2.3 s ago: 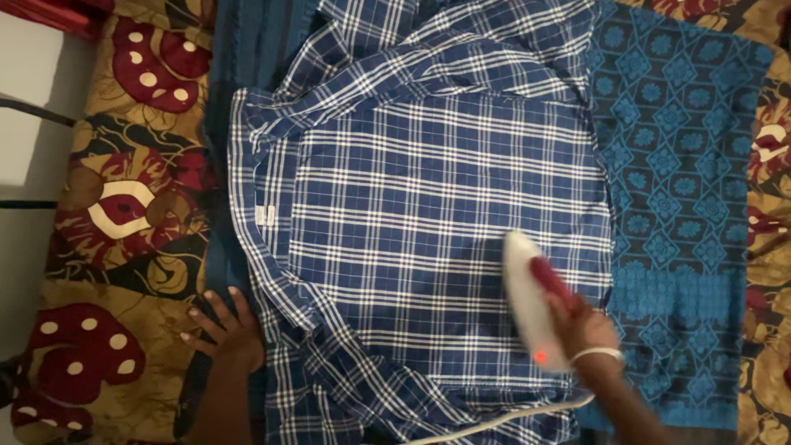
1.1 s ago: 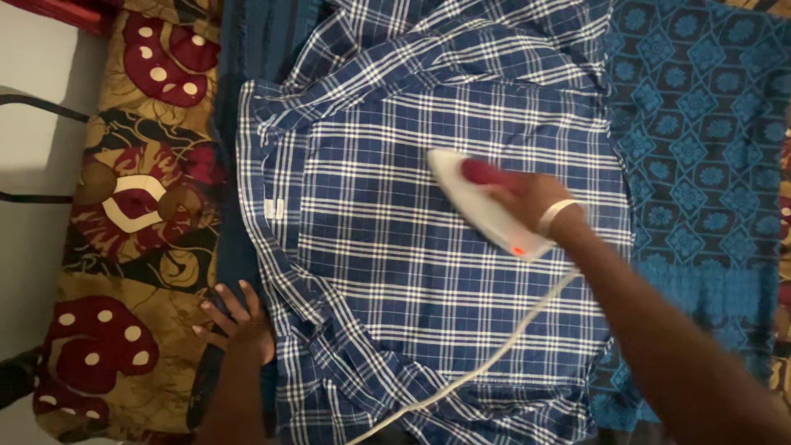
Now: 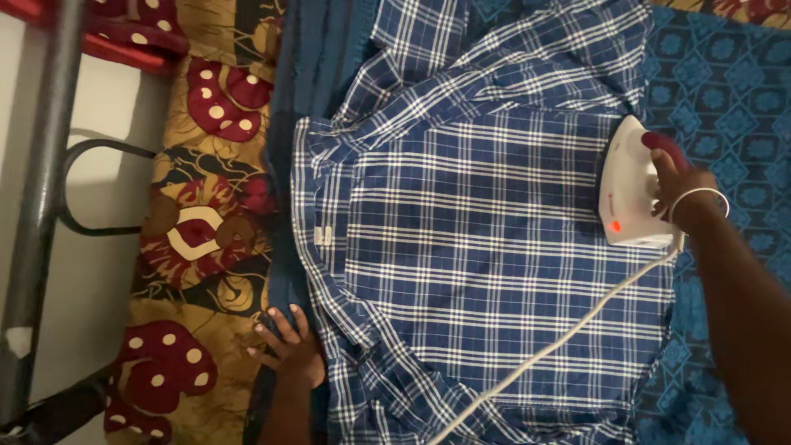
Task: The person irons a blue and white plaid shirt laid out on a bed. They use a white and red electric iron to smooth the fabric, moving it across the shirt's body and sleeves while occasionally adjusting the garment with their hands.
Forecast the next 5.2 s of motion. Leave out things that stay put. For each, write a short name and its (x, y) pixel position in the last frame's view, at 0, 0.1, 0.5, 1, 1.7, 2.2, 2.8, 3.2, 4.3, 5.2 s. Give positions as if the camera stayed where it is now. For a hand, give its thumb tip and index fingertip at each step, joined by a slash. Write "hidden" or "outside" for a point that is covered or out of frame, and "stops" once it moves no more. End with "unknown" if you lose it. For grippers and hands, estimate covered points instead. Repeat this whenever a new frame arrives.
white and red electric iron: (635, 183) (621, 187) (428, 194) (365, 300) (403, 366) (394, 309) (408, 385) (479, 294) (545, 357) (619, 349)
blue and white plaid shirt: (488, 247) (488, 247) (488, 247) (488, 247) (473, 252) (484, 261) (484, 272) (465, 257) stops
left hand: (317, 345)/(295, 306) (319, 338)/(294, 303) (330, 339)/(302, 305) (333, 335)/(301, 307) (327, 345)/(308, 349) (311, 358)/(293, 368) (309, 347)/(291, 351) (305, 365)/(292, 355) outside outside
right hand: (655, 153)/(656, 185) (647, 157)/(642, 190) (436, 210)/(434, 196) (362, 302)/(383, 292) (404, 400)/(409, 377) (386, 323)/(398, 309) (406, 415)/(409, 400) (480, 313)/(483, 299) (557, 384)/(554, 364) (618, 348)/(648, 337)

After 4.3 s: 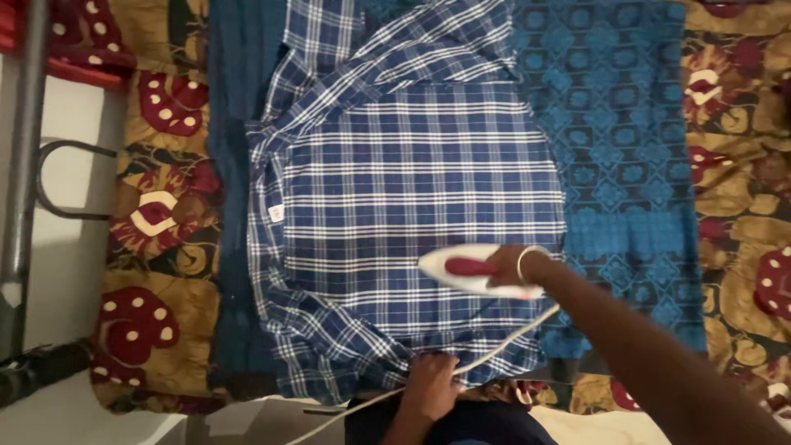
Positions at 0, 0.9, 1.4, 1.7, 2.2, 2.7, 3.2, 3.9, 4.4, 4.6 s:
white and red electric iron: (480, 269) (536, 248) (491, 319) (485, 331) (481, 326) (484, 345) (521, 252) (512, 163) (503, 158) (472, 200)
left hand: (459, 389)/(455, 366) (457, 371)/(455, 370) (472, 387)/(472, 386) (474, 394)/(470, 389) (467, 409)/(459, 404) (446, 423)/(438, 416) (413, 370)/(408, 364) (404, 318)/(402, 310) (403, 329)/(399, 323) (405, 340)/(400, 334)
right hand: (490, 288)/(489, 275) (533, 246)/(557, 233) (500, 331)/(493, 307) (489, 345)/(498, 311) (493, 333)/(485, 310) (492, 353)/(492, 333) (524, 242)/(533, 244) (515, 151)/(524, 155) (507, 142)/(514, 148) (474, 189)/(483, 191)

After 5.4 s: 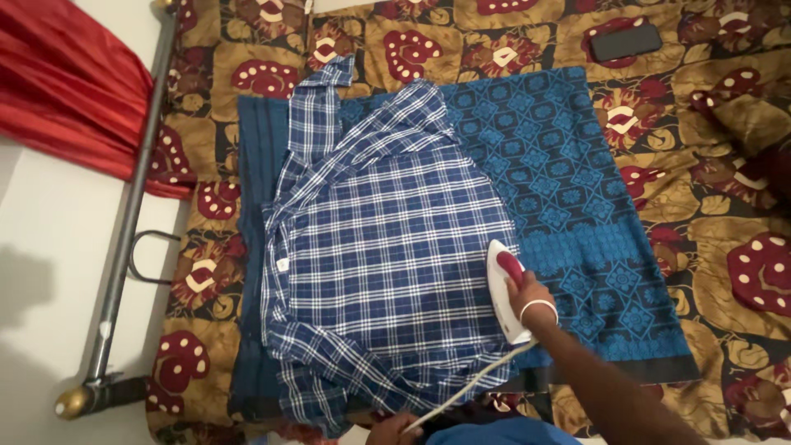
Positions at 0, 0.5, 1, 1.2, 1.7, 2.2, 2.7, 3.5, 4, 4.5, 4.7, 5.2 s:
white and red electric iron: (510, 289) (485, 296) (405, 323) (390, 316) (394, 295) (402, 262) outside outside outside outside outside hidden
left hand: (422, 427)/(421, 422) outside outside outside outside outside outside outside (8, 375)/outside (105, 230)/(62, 210) (169, 220)/(131, 192) (280, 339)/(285, 315)
right hand: (508, 280)/(522, 281) (475, 294)/(482, 285) (363, 339)/(369, 326) (336, 337)/(340, 322) (344, 320)/(346, 311) (332, 312)/(343, 297) outside outside (76, 305)/(3, 256) (241, 154)/(203, 94) (303, 148)/(271, 90) (456, 322)/(450, 310)

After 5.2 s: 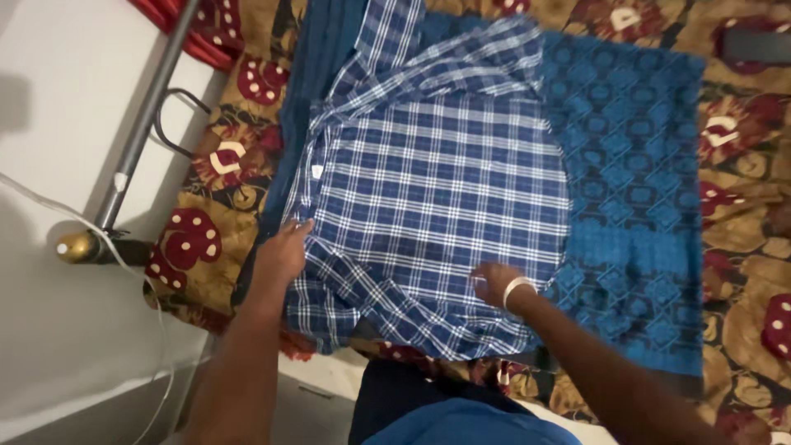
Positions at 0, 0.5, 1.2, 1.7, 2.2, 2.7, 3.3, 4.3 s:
blue and white plaid shirt: (430, 198) (437, 197) (433, 196) (441, 187) (443, 181) (444, 179) (450, 176) (451, 175)
left hand: (298, 242)/(309, 220) (289, 250)/(307, 235) (296, 243)/(311, 236) (333, 207)/(335, 199) (320, 207)/(334, 199) (324, 209)/(332, 206) (317, 188)/(318, 180) (349, 164)/(343, 160)
right hand: (476, 290)/(472, 275) (418, 360)/(412, 345) (432, 327)/(439, 314) (518, 280)/(525, 277) (520, 258)/(524, 249) (541, 261)/(534, 247) (594, 220)/(597, 225) (557, 214)/(568, 210)

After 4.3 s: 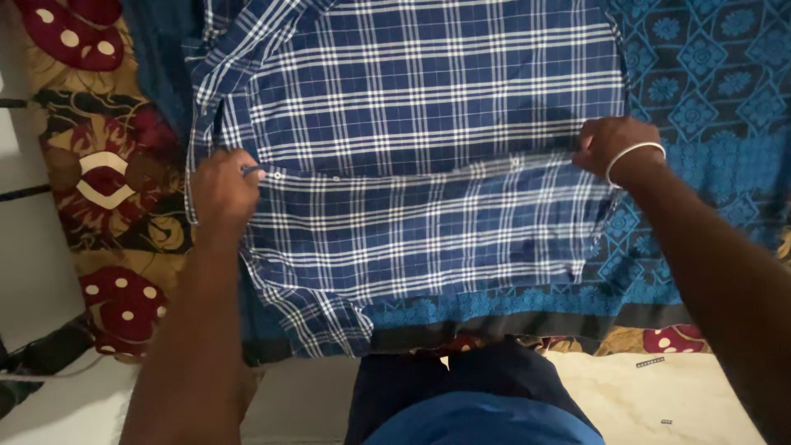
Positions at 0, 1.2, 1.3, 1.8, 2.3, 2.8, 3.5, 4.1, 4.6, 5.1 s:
white and red electric iron: hidden hidden hidden hidden hidden outside outside outside (407, 239) (357, 255)
blue and white plaid shirt: (414, 130) (402, 133) (403, 135) (323, 120) stops
left hand: (261, 172)/(248, 169) (399, 278)/(387, 237) (399, 295)/(391, 251) (381, 309)/(375, 268) (273, 353)/(232, 339) outside outside outside (320, 433)/(317, 416) (207, 315)/(196, 314)
right hand: (576, 160)/(589, 148) (552, 271)/(574, 257) (554, 276)/(572, 264) (458, 282)/(465, 233) (498, 253)/(527, 202) (399, 256)/(405, 210) outside outside (375, 285)/(398, 264) (334, 304)/(347, 280)

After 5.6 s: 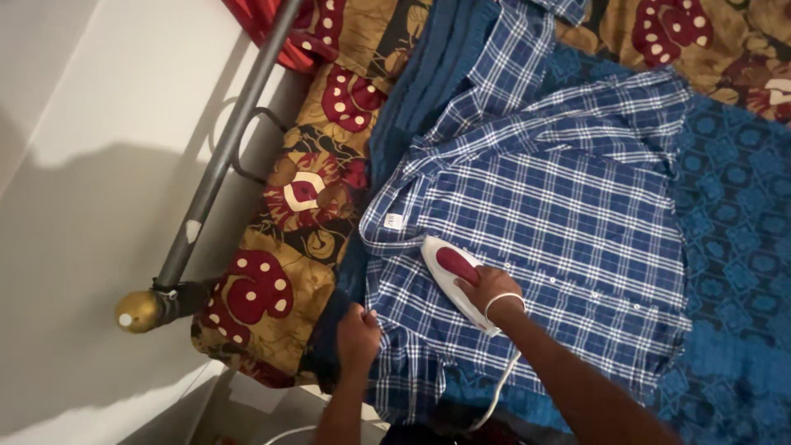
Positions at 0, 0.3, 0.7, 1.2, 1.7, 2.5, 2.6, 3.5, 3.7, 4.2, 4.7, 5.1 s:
white and red electric iron: (460, 282) (442, 326) (491, 328) (444, 283) (437, 312) (589, 349) (577, 351) (565, 344) (552, 320) (579, 382) (612, 359) (592, 351)
blue and white plaid shirt: (529, 245) (529, 245) (512, 232) (514, 232) (518, 230) (515, 238) (519, 238) (526, 247) stops
left hand: (375, 310)/(366, 315) (375, 274)/(364, 258) (409, 232)/(407, 235) (411, 216)/(392, 215) (360, 280)/(353, 290) (356, 290)/(349, 293) (365, 295)/(358, 297) (516, 439)/(535, 407) (533, 441)/(537, 430) (521, 429)/(539, 408) outside/(555, 425) (520, 435)/(544, 390)
right hand: (455, 281)/(474, 284) (441, 335)/(453, 339) (485, 329)/(505, 334) (439, 269)/(456, 284) (428, 307)/(440, 314) (592, 340)/(599, 356) (583, 345)/(590, 353) (578, 335)/(591, 351) (571, 311)/(569, 335) (598, 371)/(599, 403) (633, 348)/(634, 376) (618, 339)/(613, 368)

